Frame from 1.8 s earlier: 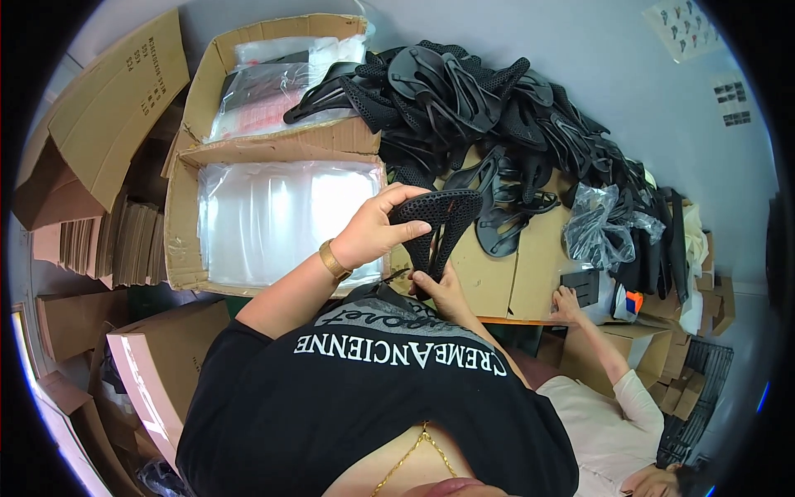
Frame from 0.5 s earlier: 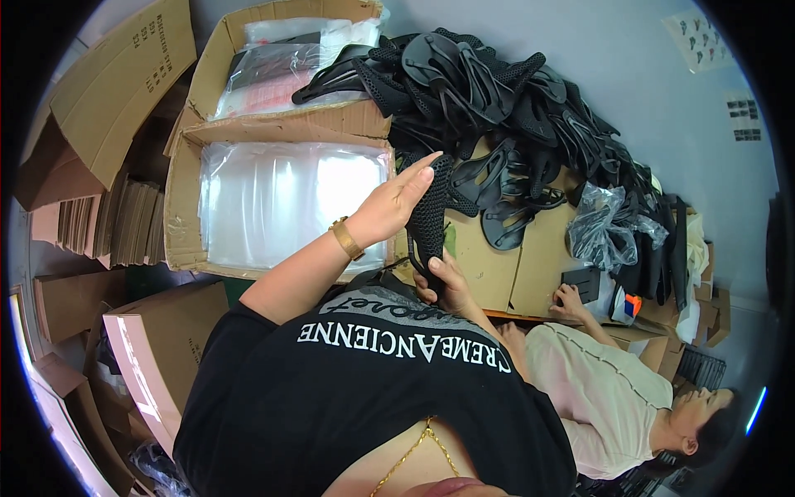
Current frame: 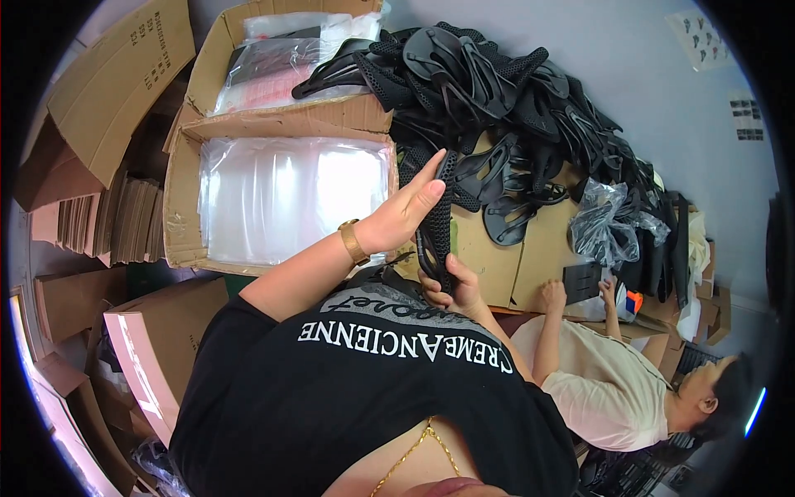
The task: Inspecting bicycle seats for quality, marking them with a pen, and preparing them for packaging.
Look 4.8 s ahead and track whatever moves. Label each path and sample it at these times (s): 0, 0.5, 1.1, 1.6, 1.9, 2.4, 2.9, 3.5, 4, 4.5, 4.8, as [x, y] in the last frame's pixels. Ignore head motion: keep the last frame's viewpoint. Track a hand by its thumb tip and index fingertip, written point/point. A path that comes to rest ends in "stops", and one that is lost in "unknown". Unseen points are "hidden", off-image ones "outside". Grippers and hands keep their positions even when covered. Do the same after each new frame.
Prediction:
black honeycomb bicycle saddle: [436, 220] [438, 215] [374, 209] [383, 199] [405, 188] [400, 191] stops
blue pen: hidden hidden [408, 217] [449, 214] [480, 172] [468, 173] [460, 178] [459, 178] [442, 189] [444, 185] [446, 183]
left hand: [441, 186]/[442, 154] [449, 220]/[443, 155] [390, 174]/[388, 148] [405, 193]/[402, 147] [420, 204]/[426, 149] [419, 206]/[426, 152] [419, 205]/[426, 150] stops
right hand: [451, 254]/[425, 255] [455, 250]/[416, 249] [435, 225]/[434, 226] [433, 217]/[435, 214] [458, 170]/[461, 167] [441, 175]/[445, 172] [436, 179]/[439, 176] [435, 180]/[437, 176] [421, 191]/[424, 187] unknown

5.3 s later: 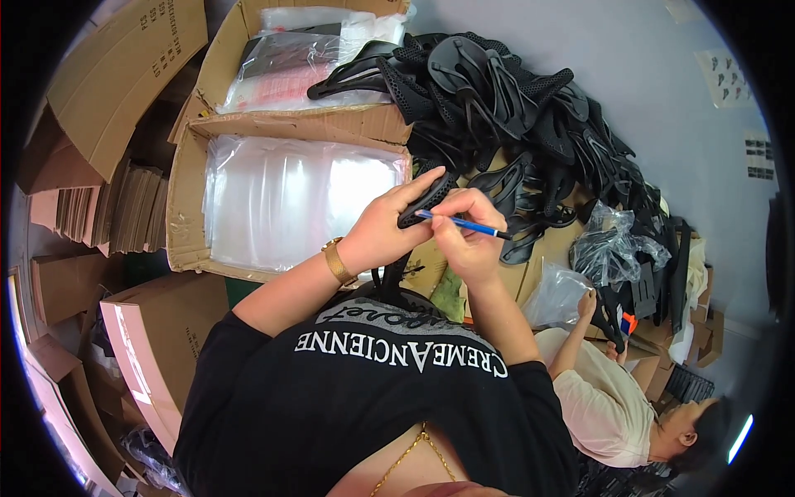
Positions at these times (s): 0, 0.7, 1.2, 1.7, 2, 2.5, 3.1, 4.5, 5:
black honeycomb bicycle saddle: [416, 214] [418, 216] [390, 211] [377, 203] [383, 191] [386, 181] [386, 187] [432, 178] [497, 201]
blue pen: [463, 224] [493, 209] [507, 201] [431, 225] stops
left hand: [433, 226]/[441, 170] [437, 231]/[446, 173] [382, 163]/[406, 164] [335, 144]/[379, 150] [329, 141]/[377, 146] [370, 168]/[399, 188] [374, 171]/[409, 188] [410, 200]/[431, 210] [374, 220]/[361, 211]
right hand: [440, 216]/[441, 213] [468, 197]/[473, 194] [486, 195]/[486, 191] [438, 227]/[436, 222] [392, 257]/[381, 234] [389, 259]/[405, 207] [391, 280]/[408, 205] [412, 252]/[438, 208] [472, 255]/[489, 223]

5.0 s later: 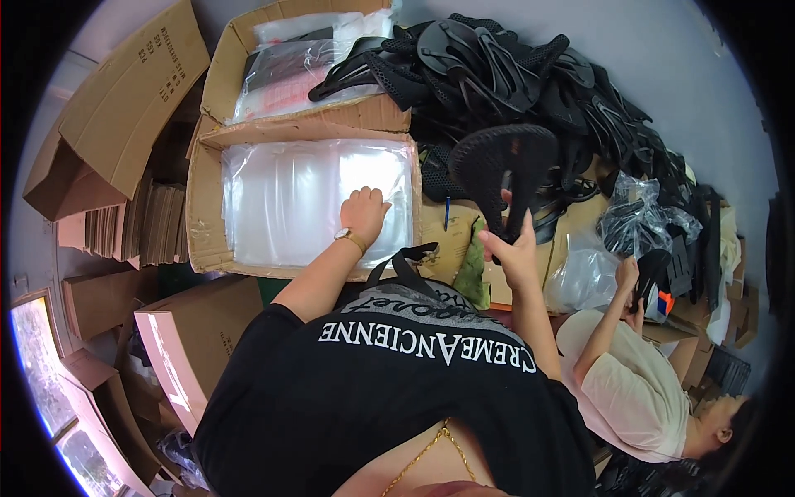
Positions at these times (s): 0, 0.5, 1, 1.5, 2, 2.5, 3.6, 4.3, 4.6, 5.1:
black honeycomb bicycle saddle: [504, 176] [499, 180] [428, 188] [447, 188] [396, 218] [391, 212] [560, 192] [657, 212] [657, 212] hidden
clear plastic bag: [375, 193] [372, 196] [381, 211] [385, 211] [386, 199] [379, 196] [564, 190] [658, 210] [658, 210] hidden
black honeycomb bicycle saddle: [554, 209] [554, 209] [554, 209] [554, 209] [554, 209] [554, 209] hidden [527, 228] [536, 228] [465, 220]
left hand: [391, 210]/[378, 203] [366, 187]/[366, 193] [382, 209]/[387, 215] [331, 178]/[339, 184] [347, 154]/[350, 166] [339, 173]/[342, 180] [374, 237]/[377, 203] [335, 214]/[332, 197] [451, 216]/[458, 229] [420, 185]/[438, 189]
right hand: [483, 234]/[500, 201] [485, 235]/[502, 208] [439, 233]/[427, 221] [451, 221]/[438, 212] [436, 256]/[427, 228] [427, 248]/[418, 214] [560, 220]/[552, 224] [535, 221]/[539, 223] [508, 236]/[526, 230] [461, 235]/[482, 208]

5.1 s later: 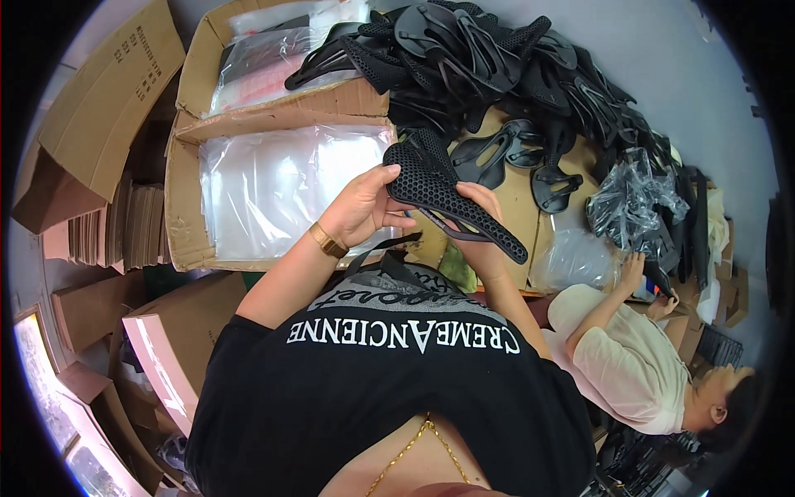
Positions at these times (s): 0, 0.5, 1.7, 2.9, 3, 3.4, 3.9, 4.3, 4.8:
black honeycomb bicycle saddle: [445, 201] [402, 173] [384, 183] [438, 199] [439, 206] [442, 217] [473, 219] [478, 210] [450, 176]
left hand: [397, 168]/[416, 171] [359, 157]/[365, 158] [346, 192]/[344, 166] [409, 208]/[413, 186] [417, 215]/[424, 190] [427, 228]/[437, 201] [370, 180]/[359, 177] [354, 189]/[345, 186] [339, 193]/[325, 188]
right hand: [441, 217]/[462, 188] [486, 207]/[455, 203] [454, 220]/[458, 202] [430, 242]/[449, 209] [428, 244]/[445, 214] [420, 252]/[431, 228] [428, 250]/[434, 230] [438, 243]/[442, 224] [443, 234]/[466, 200]

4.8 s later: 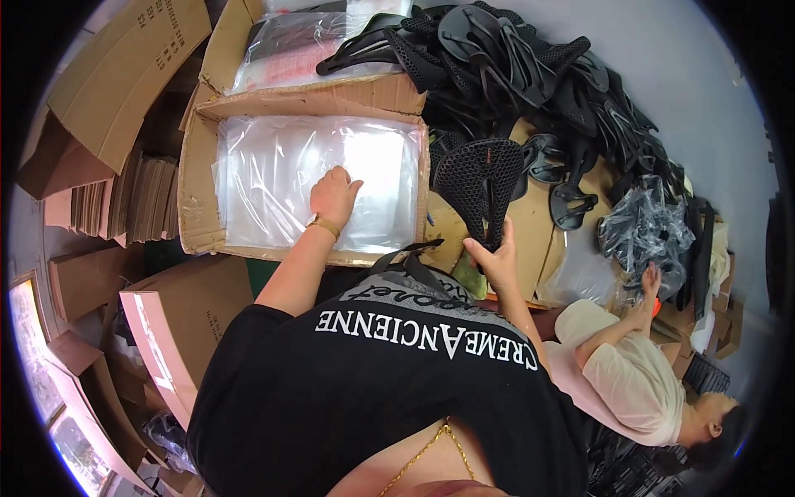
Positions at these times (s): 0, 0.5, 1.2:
black honeycomb bicycle saddle: [482, 186] [442, 182] [460, 202]
clear plastic bag: [373, 184] [378, 188] [399, 194]
left hand: [360, 187]/[347, 181] [351, 183]/[359, 194] [343, 151]/[348, 164]
right hand: [466, 242]/[491, 210] [450, 239]/[442, 219] [476, 263]/[454, 239]

